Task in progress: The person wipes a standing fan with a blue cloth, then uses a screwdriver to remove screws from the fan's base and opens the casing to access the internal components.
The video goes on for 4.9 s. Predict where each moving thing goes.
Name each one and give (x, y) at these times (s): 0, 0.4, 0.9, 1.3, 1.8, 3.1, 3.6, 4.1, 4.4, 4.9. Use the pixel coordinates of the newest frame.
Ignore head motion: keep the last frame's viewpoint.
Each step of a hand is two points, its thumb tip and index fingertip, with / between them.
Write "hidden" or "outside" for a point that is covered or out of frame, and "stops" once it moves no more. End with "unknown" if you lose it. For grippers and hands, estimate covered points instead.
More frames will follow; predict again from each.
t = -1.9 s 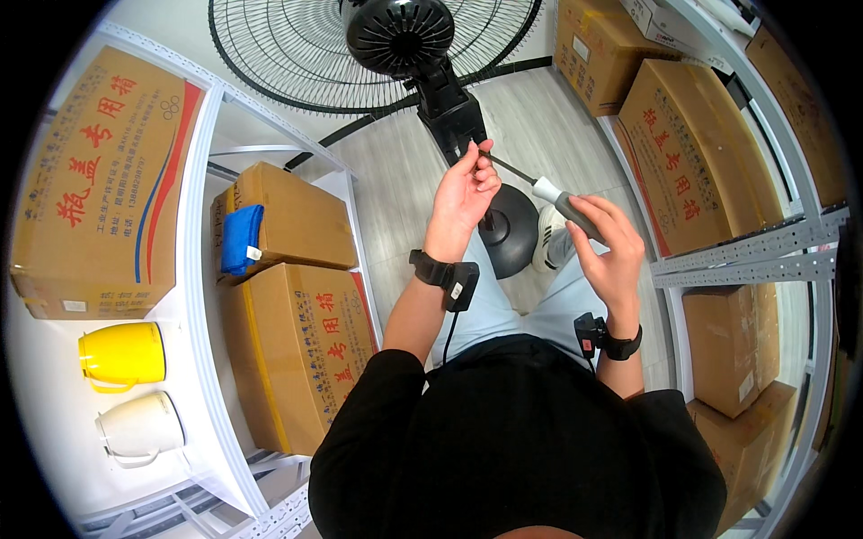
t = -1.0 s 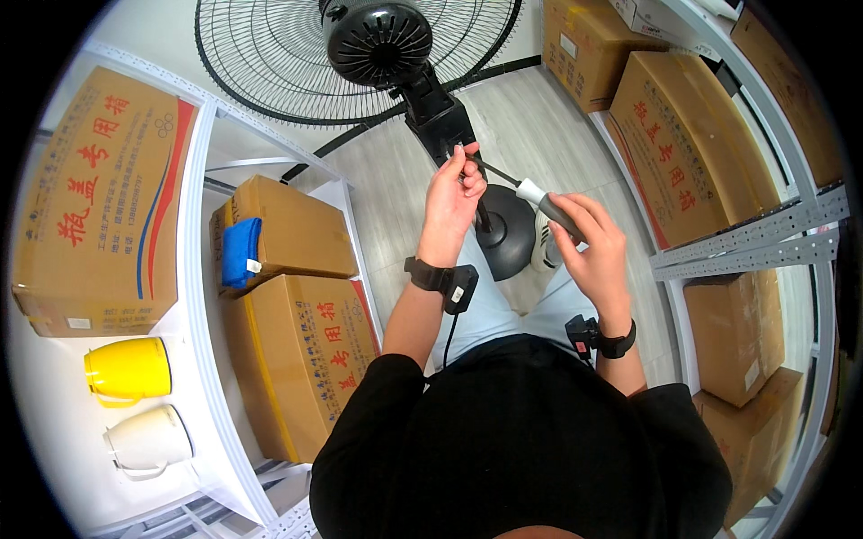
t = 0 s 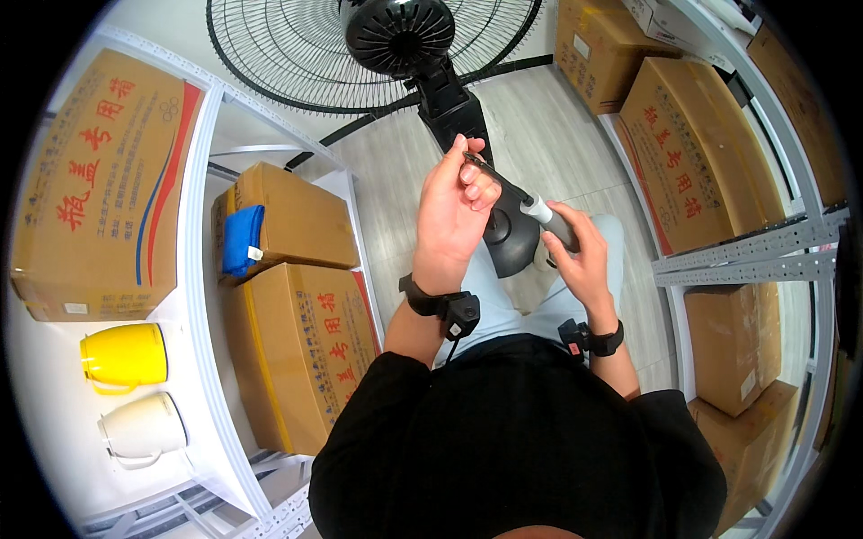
gray and white screwdriver: (538, 210) (537, 213) (544, 213) (545, 210) (567, 185) (579, 181) (576, 183) (596, 200) (602, 201) (594, 198)
black fan control panel cover: (427, 120) (427, 120) (427, 120) (427, 120) (427, 120) (427, 120) (427, 120) (452, 148) (446, 142) (444, 140)
left hand: (450, 141)/(474, 147) (455, 141)/(479, 151) (458, 147)/(485, 156) (451, 156)/(470, 156) (295, 292)/(293, 288) (287, 335)/(278, 338) (297, 275)/(293, 267) (439, 136)/(459, 128) (431, 146)/(466, 135) (430, 146)/(462, 136)
right hand: (547, 237)/(552, 207) (541, 237)/(546, 206) (547, 233)/(552, 203) (548, 228)/(554, 201) (564, 202)/(561, 189) (577, 195)/(571, 185) (574, 198)/(569, 189) (591, 212)/(587, 203) (597, 213)/(593, 205) (590, 212)/(585, 204)

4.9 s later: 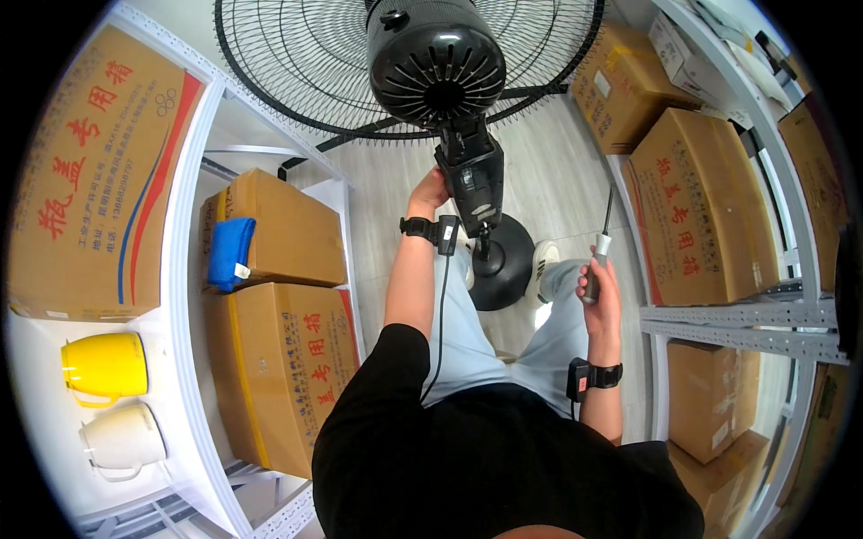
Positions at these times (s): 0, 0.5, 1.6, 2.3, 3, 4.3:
gray and white screwdriver: (601, 245) (615, 245) (595, 233) (581, 228) (563, 278) (545, 268)
black fan control panel cover: (445, 174) (444, 174) (448, 196) (399, 206) (401, 266) (430, 254)
round white fan timer: hidden hidden hidden (416, 202) (389, 241) (415, 223)
left hand: (430, 170)/(466, 158) (431, 162)/(465, 150) (448, 175)/(480, 149) (376, 203)/(395, 174) (327, 245)/(362, 218) (443, 249)/(423, 226)
right hand: (595, 260)/(590, 249) (609, 263)/(604, 248) (589, 250)/(586, 238) (577, 248)/(570, 231) (544, 289)/(552, 281) (538, 297)/(546, 264)

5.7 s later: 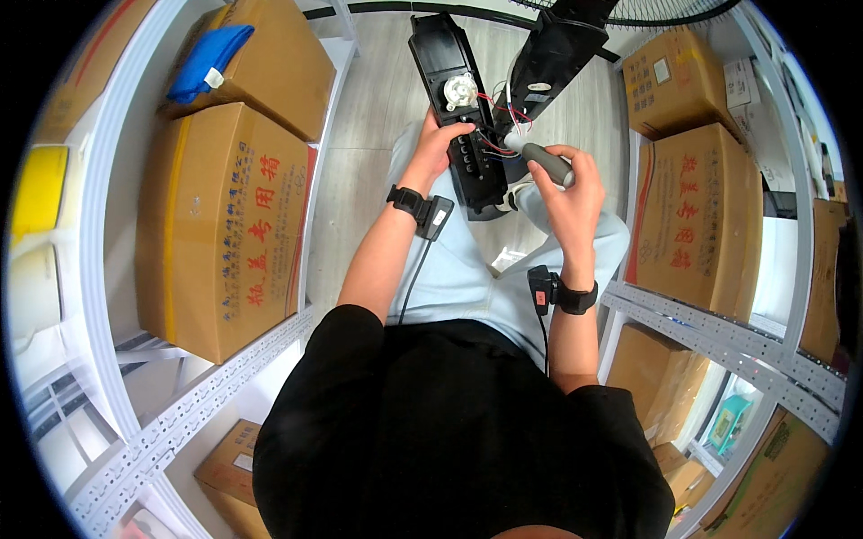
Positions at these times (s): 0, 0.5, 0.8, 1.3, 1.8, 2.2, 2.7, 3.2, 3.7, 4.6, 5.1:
gray and white screwdriver: (520, 144) (514, 142) (509, 139) (507, 129) (506, 120) (506, 118) (499, 113) (506, 111) (499, 110) (509, 120) (507, 111)
right hand: (537, 164)/(552, 152) (534, 166)/(542, 149) (529, 164)/(538, 147) (519, 131)/(536, 121) (526, 122)/(551, 116) (527, 121)/(538, 104) (510, 112)/(525, 94) (527, 108)/(535, 90) (511, 108)/(525, 85) (521, 112)/(534, 84) (518, 111)/(534, 88)

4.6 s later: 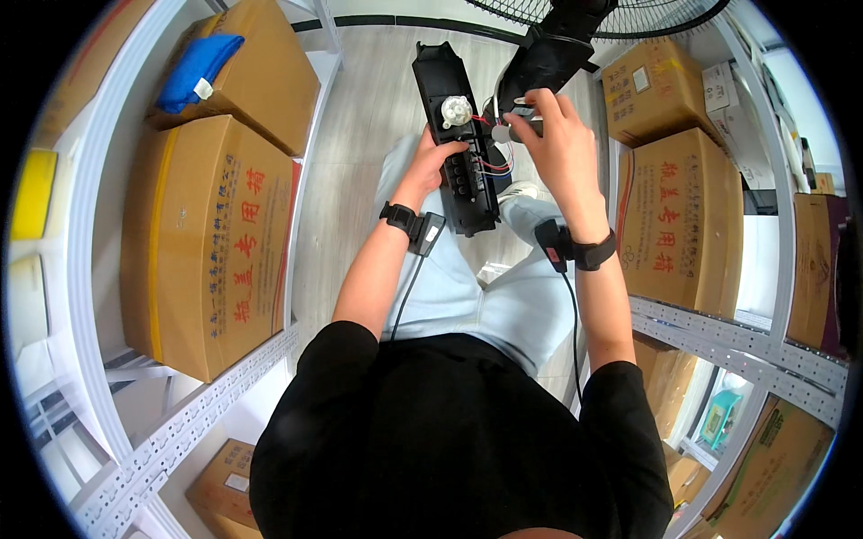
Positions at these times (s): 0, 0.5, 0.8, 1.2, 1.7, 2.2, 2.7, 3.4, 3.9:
gray and white screwdriver: (503, 133) (502, 126) (502, 126) (534, 113) (529, 129) (545, 130) (480, 132) (468, 109) (481, 71)
left hand: (467, 145)/(458, 116) (467, 145)/(459, 118) (467, 145)/(459, 120) (468, 133)/(431, 101) (464, 130)/(453, 103) (456, 128)/(459, 126) (454, 126)/(461, 124) (455, 127)/(464, 123) (463, 133)/(463, 123)
right hand: (515, 126)/(528, 99) (513, 126)/(529, 102) (523, 129)/(533, 107) (562, 127)/(581, 112) (557, 139)/(578, 127) (576, 130)/(596, 124) (478, 140)/(473, 116) (463, 118)/(470, 104) (468, 78)/(479, 70)

